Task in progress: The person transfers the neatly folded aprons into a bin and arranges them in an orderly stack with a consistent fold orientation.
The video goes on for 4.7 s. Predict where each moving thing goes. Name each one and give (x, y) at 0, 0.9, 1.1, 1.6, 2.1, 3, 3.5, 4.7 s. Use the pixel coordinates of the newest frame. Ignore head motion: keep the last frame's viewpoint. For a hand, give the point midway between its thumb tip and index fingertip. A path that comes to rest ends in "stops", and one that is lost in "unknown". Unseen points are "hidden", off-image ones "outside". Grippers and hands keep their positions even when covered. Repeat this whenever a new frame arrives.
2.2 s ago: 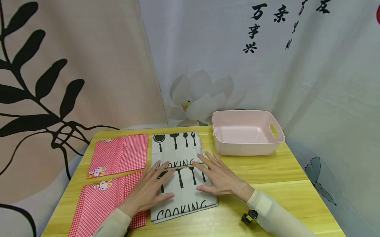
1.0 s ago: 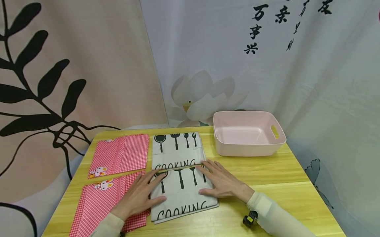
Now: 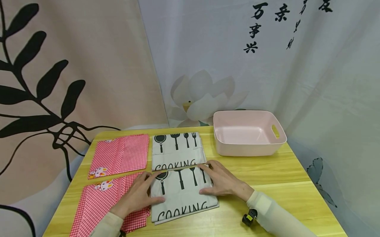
folded white apron with utensil print: (183, 194) (184, 195) (184, 195) (184, 195) (183, 195) (184, 191) (185, 186) (197, 170)
left hand: (160, 183) (163, 186) (163, 190) (164, 191) (163, 189) (162, 183) (162, 178) (170, 161)
right hand: (195, 177) (195, 175) (197, 174) (199, 174) (199, 176) (200, 178) (203, 173) (217, 158)

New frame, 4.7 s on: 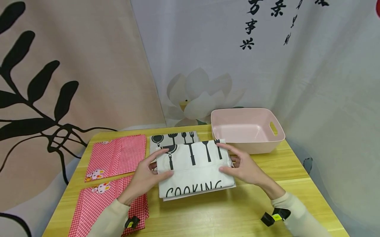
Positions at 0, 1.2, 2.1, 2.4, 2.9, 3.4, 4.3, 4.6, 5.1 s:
folded white apron with utensil print: (195, 170) (215, 153) (229, 144) (233, 140) (239, 135) (243, 129) (246, 123) stops
left hand: (168, 161) (189, 144) (202, 135) (206, 131) (212, 127) (217, 121) (220, 115) stops
right hand: (215, 157) (235, 141) (247, 134) (251, 131) (256, 126) (260, 122) (261, 116) stops

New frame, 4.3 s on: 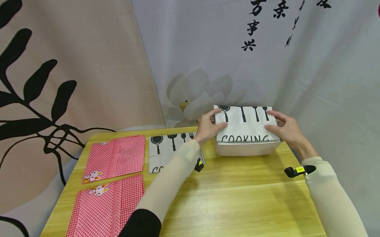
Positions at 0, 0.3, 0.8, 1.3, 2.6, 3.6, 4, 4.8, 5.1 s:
folded white apron with utensil print: (246, 124) (247, 124) (248, 124) (247, 127) (243, 135) stops
left hand: (221, 117) (221, 116) (222, 116) (222, 120) (226, 122) (227, 126) (225, 128) unknown
right hand: (262, 118) (262, 117) (263, 118) (261, 121) (259, 120) (255, 122) (253, 124) (246, 129) (242, 130)

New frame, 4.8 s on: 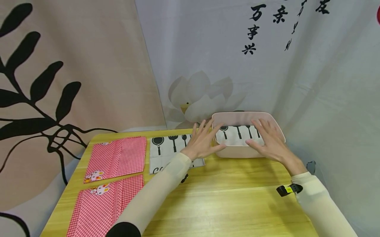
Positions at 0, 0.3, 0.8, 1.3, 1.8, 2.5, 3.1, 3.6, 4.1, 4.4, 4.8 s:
right hand: (246, 131) (242, 132) (235, 133) (229, 135) (223, 137) (213, 140) (208, 143) (203, 146) (201, 147) (198, 147) (193, 147)

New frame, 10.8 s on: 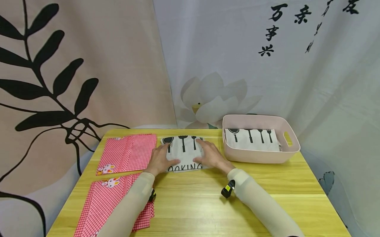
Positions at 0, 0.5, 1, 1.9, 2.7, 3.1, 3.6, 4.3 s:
left hand: (170, 151) (167, 151) (165, 151) (164, 149) (165, 148) (164, 147) (161, 145) (164, 143)
right hand: (191, 149) (193, 147) (194, 147) (194, 147) (193, 147) (193, 144) (193, 141) (197, 138)

